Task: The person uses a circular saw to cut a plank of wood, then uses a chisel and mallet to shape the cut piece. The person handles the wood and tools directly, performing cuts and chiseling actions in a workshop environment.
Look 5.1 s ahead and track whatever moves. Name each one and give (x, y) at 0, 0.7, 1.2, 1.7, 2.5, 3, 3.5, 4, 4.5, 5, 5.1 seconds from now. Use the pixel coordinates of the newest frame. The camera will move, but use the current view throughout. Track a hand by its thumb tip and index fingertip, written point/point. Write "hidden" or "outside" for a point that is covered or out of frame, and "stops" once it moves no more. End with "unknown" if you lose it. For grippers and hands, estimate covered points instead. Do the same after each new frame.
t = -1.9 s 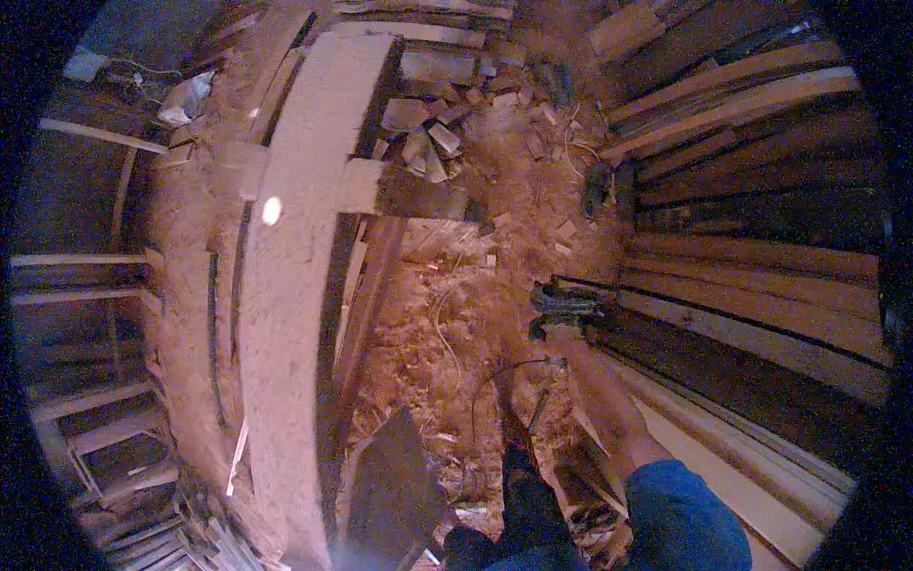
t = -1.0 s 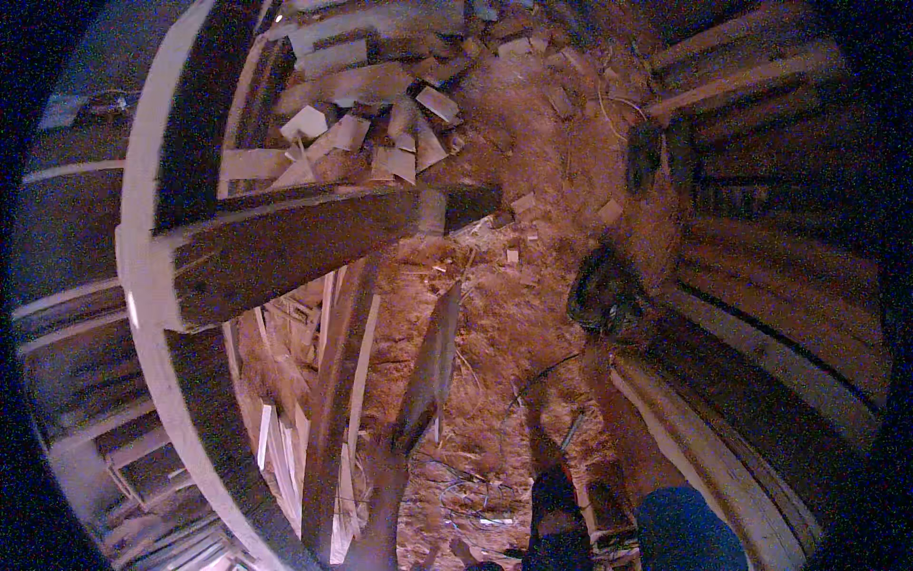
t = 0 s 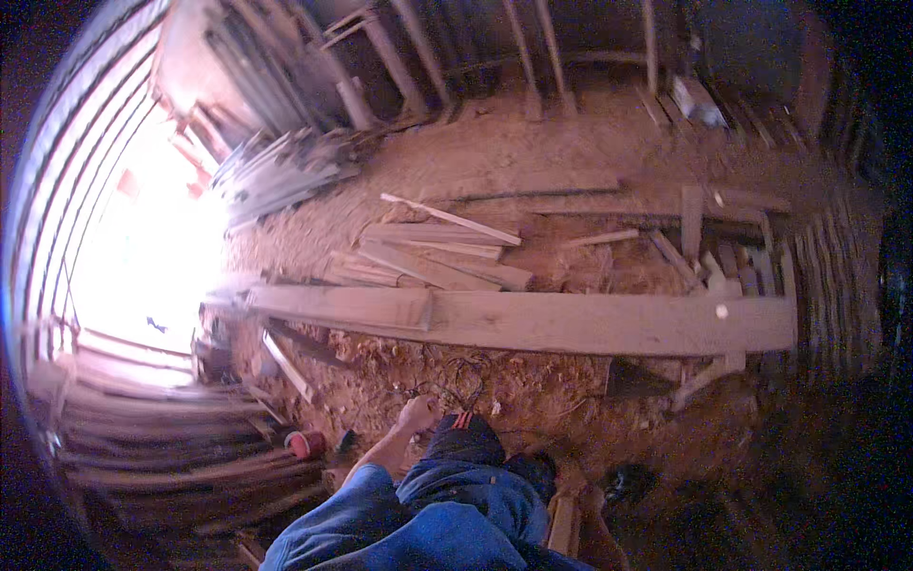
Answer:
wooden plank with notched ends: (342, 305) (342, 305) (320, 311) (326, 325) (324, 340) (284, 348) (268, 344) (275, 344) (280, 326) (276, 294) (286, 295)
left hand: (437, 409)/(437, 409) (419, 473)/(421, 476) (398, 429)/(398, 426) (378, 365)/(348, 363) (297, 375)/(290, 367) (289, 369)/(289, 366) (283, 365)/(283, 364) (284, 364)/(285, 361) (285, 326)/(287, 323) (277, 294)/(268, 282) (280, 314)/(273, 305)
right hand: (585, 484)/(581, 485) (430, 331)/(426, 277) (434, 366)/(430, 306) (410, 447)/(423, 420) (287, 292)/(286, 287) (259, 299)/(256, 294) (253, 304)/(250, 301) (279, 322)/(280, 317) (342, 301)/(339, 288) (343, 309)/(348, 285) (340, 308)/(344, 281)

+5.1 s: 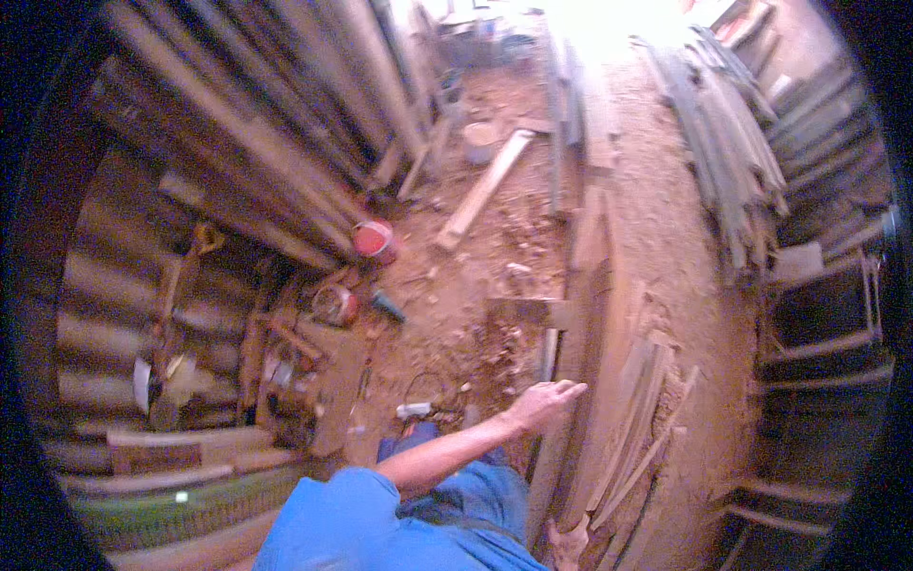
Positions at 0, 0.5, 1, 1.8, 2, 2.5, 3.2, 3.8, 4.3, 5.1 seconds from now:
wooden plank with notched ends: (593, 407) (589, 437) stops
wooden-handled chisel: hidden hidden hidden hidden hidden (310, 435) (325, 477) outside outside outside
wooden-handled hatchet: hidden (287, 409) (287, 409) (287, 409) (286, 408) (258, 411) (275, 449) outside hidden outside
left hand: (562, 408)/(581, 385) (383, 450)/(379, 447) (397, 481)/(373, 463) (379, 491)/(355, 480) (377, 487)/(351, 478) (367, 477)/(341, 466) (316, 462)/(313, 457) outside outside outside
right hand: (548, 521)/(584, 510) (579, 457)/(618, 441) (402, 396)/(396, 383) (328, 420)/(319, 400) (326, 421)/(316, 402) (298, 436)/(297, 414) (334, 491)/(351, 473) outside unknown

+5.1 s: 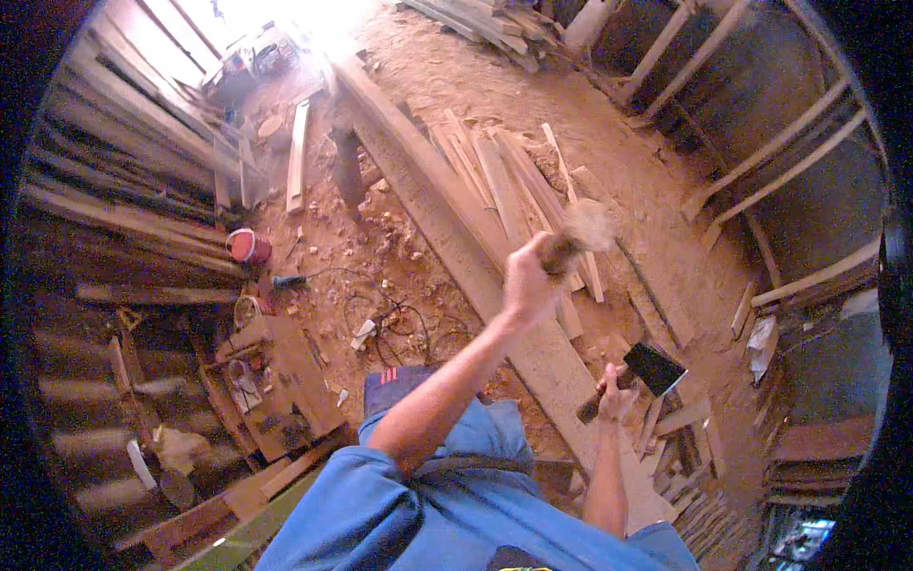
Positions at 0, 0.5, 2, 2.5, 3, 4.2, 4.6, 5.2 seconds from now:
wooden-handled chisel: (556, 254) (591, 257) (580, 268) (575, 271) (566, 269) (581, 284) (579, 275) (564, 268)
wooden-handled hatchet: (639, 377) (675, 411) (743, 260) (698, 265) (646, 267) (709, 271) (727, 294) (631, 266)
left hand: (575, 254)/(565, 248) (595, 255)/(581, 245) (587, 266)/(576, 256) (582, 276)/(572, 266) (573, 267)/(562, 255) (579, 277)/(566, 273) (586, 270)/(574, 265) (576, 261)/(561, 257)
right hand: (611, 364)/(611, 376) (646, 406)/(649, 410) (737, 302)/(743, 280) (686, 289)/(701, 274) (630, 298)/(651, 290) (688, 289)/(691, 280) (713, 313)/(717, 300) (637, 298)/(654, 282)

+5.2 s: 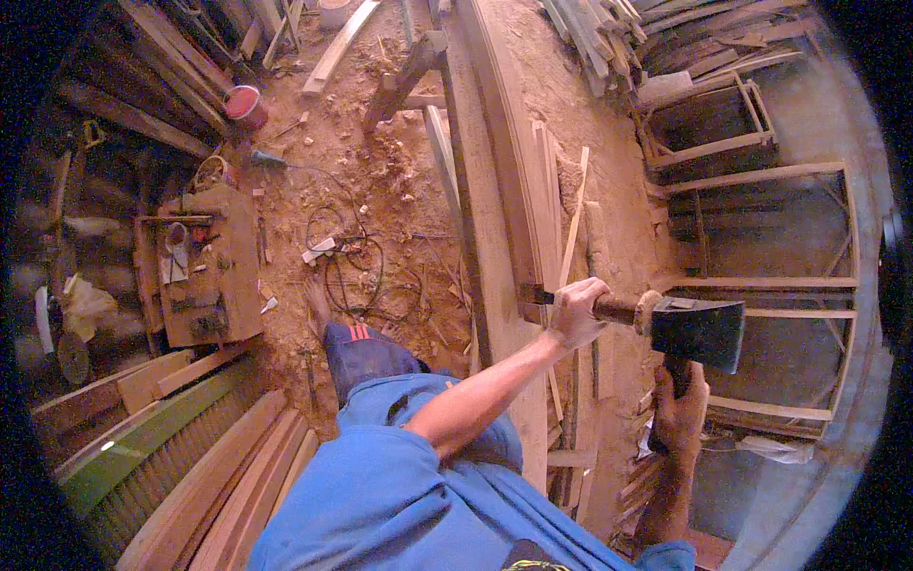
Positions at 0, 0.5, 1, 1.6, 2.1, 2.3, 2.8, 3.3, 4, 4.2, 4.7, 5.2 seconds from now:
wooden-handled chisel: (602, 307) (568, 310) (562, 288) (539, 120) outside outside outside outside outside outside outside outside
wooden-handled hatchet: (690, 351) (692, 353) (702, 387) (658, 315) (620, 112) (619, 38) (624, 1) outside outside outside hidden outside
left hand: (614, 307)/(606, 297) (577, 318)/(570, 308) (576, 297)/(568, 289) (559, 123)/(547, 121) outside outside outside outside outside outside outside outside
right hand: (667, 371)/(679, 363) (650, 373)/(663, 361) (680, 391)/(673, 385) (640, 320)/(633, 324) (595, 106)/(595, 124) (591, 34)/(594, 52) (597, 2)/(607, 18) outside outside outside unknown

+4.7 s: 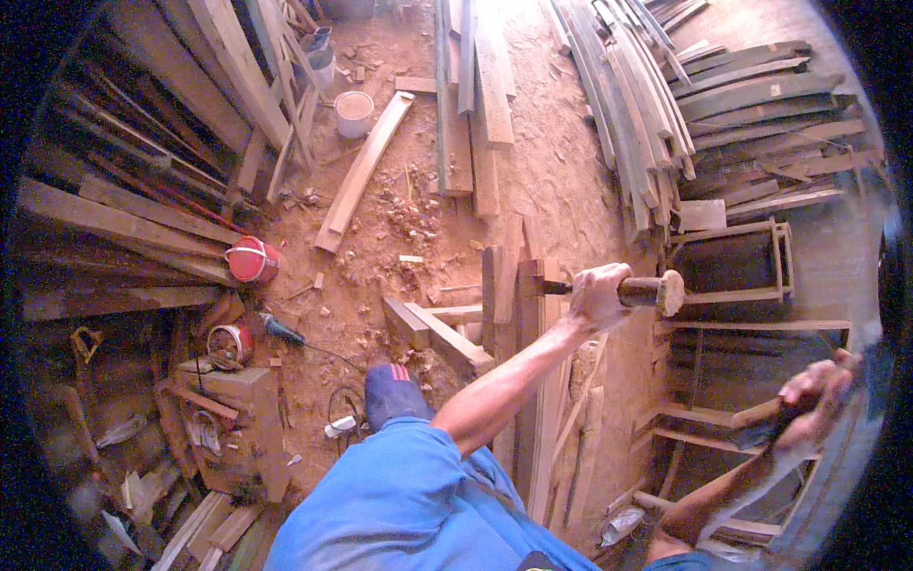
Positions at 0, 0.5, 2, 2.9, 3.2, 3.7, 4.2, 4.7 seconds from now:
wooden plank with notched ends: (535, 400) (535, 400) (535, 400) (511, 381) (509, 399) (507, 460) (505, 506) (503, 521)
wooden-handled chisel: (618, 290) (604, 285) (583, 296) (532, 252) (526, 301) (539, 379) (503, 449) (516, 488)
wooden-handled hatchet: (842, 383) (701, 299) (666, 327) (538, 500) (517, 517) (528, 538) (523, 536) (522, 532)
left hand: (629, 296)/(621, 281) (616, 292)/(608, 277) (595, 303)/(589, 291) (545, 271)/(532, 258) (537, 320)/(521, 311) (542, 401)/(528, 380) (505, 460)/(511, 443) (506, 496)/(536, 478)
right hand: (838, 378)/(836, 350) (679, 343)/(681, 337) (633, 361)/(642, 356) (502, 504)/(524, 508) (490, 527)/(508, 526) (502, 553)/(524, 546) (498, 547)/(517, 542) (496, 545)/(517, 538)

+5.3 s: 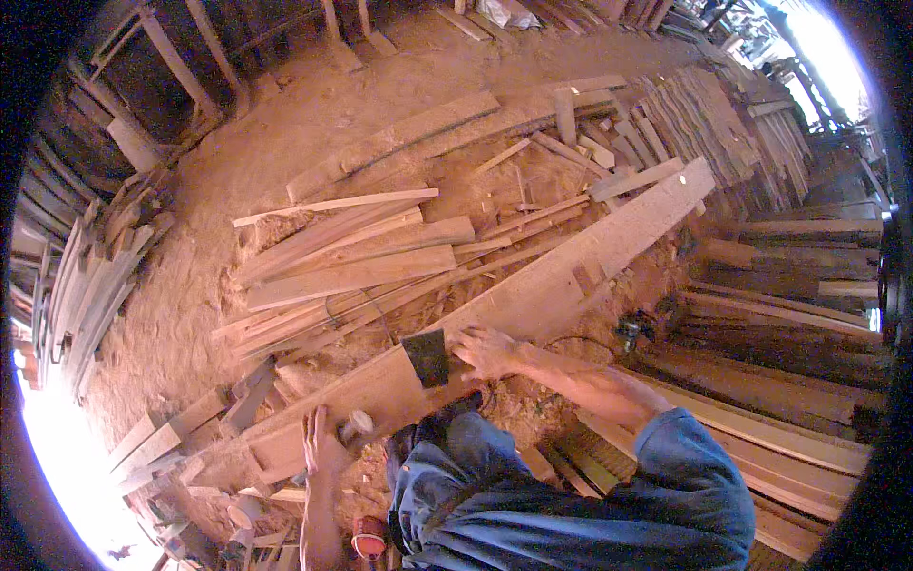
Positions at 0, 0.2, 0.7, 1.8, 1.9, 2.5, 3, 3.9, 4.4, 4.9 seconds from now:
wooden plank with notched ends: (421, 368) (402, 349) (332, 412) (277, 449) stops
wooden-handled chisel: (349, 431) (335, 411) (324, 433) (385, 482) (383, 494) (383, 536) (298, 530) (278, 541) (274, 531) (304, 553)
wooden-handled hatchet: (432, 357) (408, 310) (429, 325) (320, 361) (313, 366) (310, 363) (307, 355) (309, 340) (307, 347) (306, 349)
left hand: (364, 439)/(330, 412) (344, 413)/(321, 393) (336, 427)/(329, 416) (395, 484)/(388, 480) (393, 494)/(390, 492) (378, 537)/(383, 531) (290, 519)/(291, 523) (275, 532)/(276, 534) (289, 527)/(284, 524) (312, 550)/(305, 543)
right hand: (465, 379)/(454, 347) (442, 344)/(431, 307) (451, 362)/(440, 314) (343, 399)/(336, 371) (333, 406)/(325, 375) (328, 405)/(323, 368) (327, 393)/(322, 351) (331, 379)/(329, 332) (334, 389)/(327, 340) (327, 386)/(325, 345)

